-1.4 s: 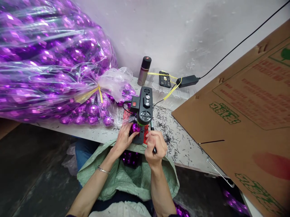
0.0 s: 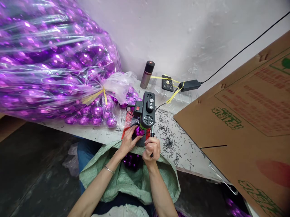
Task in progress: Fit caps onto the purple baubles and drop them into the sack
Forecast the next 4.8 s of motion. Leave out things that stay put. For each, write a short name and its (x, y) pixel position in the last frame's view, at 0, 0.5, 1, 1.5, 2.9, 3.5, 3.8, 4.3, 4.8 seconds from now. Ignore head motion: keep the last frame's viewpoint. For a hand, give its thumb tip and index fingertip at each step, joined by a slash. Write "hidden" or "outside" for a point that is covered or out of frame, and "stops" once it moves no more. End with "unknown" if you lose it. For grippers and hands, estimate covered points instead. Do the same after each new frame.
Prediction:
shiny purple bauble: (140, 131) (140, 132) (138, 145) hidden hidden hidden hidden hidden hidden
black press lever handle: (152, 148) (149, 147) (157, 145) (155, 146) (159, 144) (152, 147) (152, 147) (152, 148) (149, 147)
left hand: (140, 135)/(138, 126) (141, 135)/(138, 126) (136, 146)/(134, 135) unknown
right hand: (151, 146)/(145, 148) (149, 146)/(144, 149) (156, 138)/(149, 146) (154, 140)/(147, 148) (156, 137)/(150, 144) (151, 144)/(145, 147) (151, 146)/(145, 148) stops

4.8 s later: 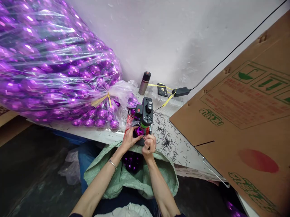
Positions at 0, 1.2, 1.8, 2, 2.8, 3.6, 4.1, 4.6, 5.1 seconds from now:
shiny purple bauble: hidden hidden (133, 131) (138, 131) (141, 130) stops
black press lever handle: (150, 143) (154, 140) (157, 138) (156, 139) (156, 139) (154, 141) stops
right hand: (150, 142)/(145, 144) (153, 135)/(148, 141) (155, 132)/(150, 139) (155, 133)/(149, 139) (154, 134)/(149, 139) (152, 137)/(147, 142) (151, 140)/(146, 143) (151, 141)/(146, 144) (153, 138)/(147, 143)

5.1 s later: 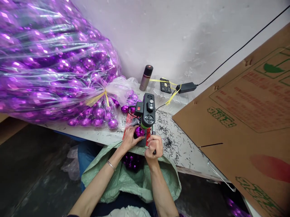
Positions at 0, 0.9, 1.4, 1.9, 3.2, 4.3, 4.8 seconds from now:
shiny purple bauble: (140, 131) (121, 162) hidden hidden hidden hidden hidden
shiny purple bauble: (125, 110) (132, 122) (135, 129) (138, 131) (139, 132) hidden hidden
shiny purple bauble: hidden hidden hidden hidden hidden (133, 111) (124, 120)
right hand: (153, 141)/(147, 146) (154, 139)/(148, 146) (156, 136)/(150, 143) (155, 137)/(149, 143) (151, 145)/(145, 147) (154, 139)/(148, 146) (155, 137)/(150, 144)

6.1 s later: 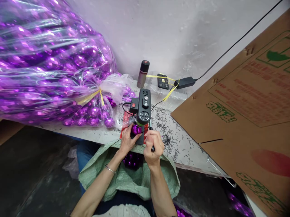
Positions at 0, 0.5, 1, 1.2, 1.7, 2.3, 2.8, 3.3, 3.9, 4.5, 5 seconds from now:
shiny purple bauble: (136, 129) (136, 130) (137, 130) (137, 130) (137, 130) (135, 138) hidden hidden hidden hidden hidden
shiny purple bauble: hidden hidden hidden hidden hidden hidden hidden (127, 110) (126, 129) (136, 129) (137, 129)
left hand: (139, 133)/(134, 124) (139, 133)/(134, 125) (139, 133)/(135, 125) (139, 133)/(135, 125) (139, 133)/(135, 125) (138, 144)/(134, 132) unknown
right hand: (150, 137)/(143, 143) (147, 140)/(141, 144) (147, 142)/(141, 144) (147, 142)/(141, 144) (147, 143)/(142, 145) (152, 133)/(145, 140) (149, 137)/(143, 144) (149, 138)/(143, 144) (151, 135)/(144, 143) (150, 136)/(143, 143) (147, 140)/(141, 143)

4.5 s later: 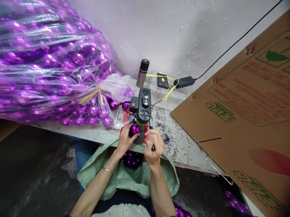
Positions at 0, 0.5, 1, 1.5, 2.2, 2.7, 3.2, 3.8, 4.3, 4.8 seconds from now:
shiny purple bauble: (136, 128) (136, 129) (137, 129) (137, 129) (134, 139) hidden hidden hidden hidden hidden
shiny purple bauble: (126, 106) (126, 106) (126, 106) (126, 106) (126, 106) (126, 106) (125, 106) (127, 129) (150, 124) (170, 127)
black press lever handle: (152, 142) (149, 144) (149, 144) (149, 144) (155, 139) (152, 142) (151, 141) (151, 142) (150, 142) (152, 136)
left hand: (138, 133)/(134, 124) (139, 133)/(134, 124) (139, 133)/(134, 125) (139, 133)/(135, 124) (136, 144)/(132, 133) (121, 114)/(125, 107) (129, 111)/(126, 104) (125, 127)/(127, 126) (121, 132)/(124, 126) (120, 137)/(121, 135)
right hand: (150, 136)/(143, 142) (147, 140)/(141, 143) (147, 142)/(142, 144) (147, 142)/(142, 144) (153, 131)/(146, 139) (150, 136)/(144, 144) (150, 136)/(143, 144) (148, 137)/(142, 143) (147, 138)/(142, 142) (166, 124)/(170, 121)

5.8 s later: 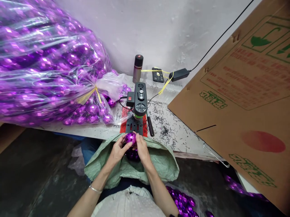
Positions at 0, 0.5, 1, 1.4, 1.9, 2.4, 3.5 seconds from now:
shiny purple bauble: (130, 139) (130, 124) (132, 124) (135, 124) stops
black press lever handle: (150, 127) (150, 127) (150, 129) (150, 125) (145, 130) (145, 131) (149, 128)
left hand: (132, 143)/(130, 135) (132, 126)/(127, 119) (135, 128)/(130, 120) (139, 128)/(134, 119) stops
right hand: (137, 134)/(131, 133) (140, 141)/(136, 139) (149, 138)/(146, 133) (149, 135)/(156, 124) (145, 130)/(141, 134) (145, 132)/(141, 136) (149, 126)/(143, 133)

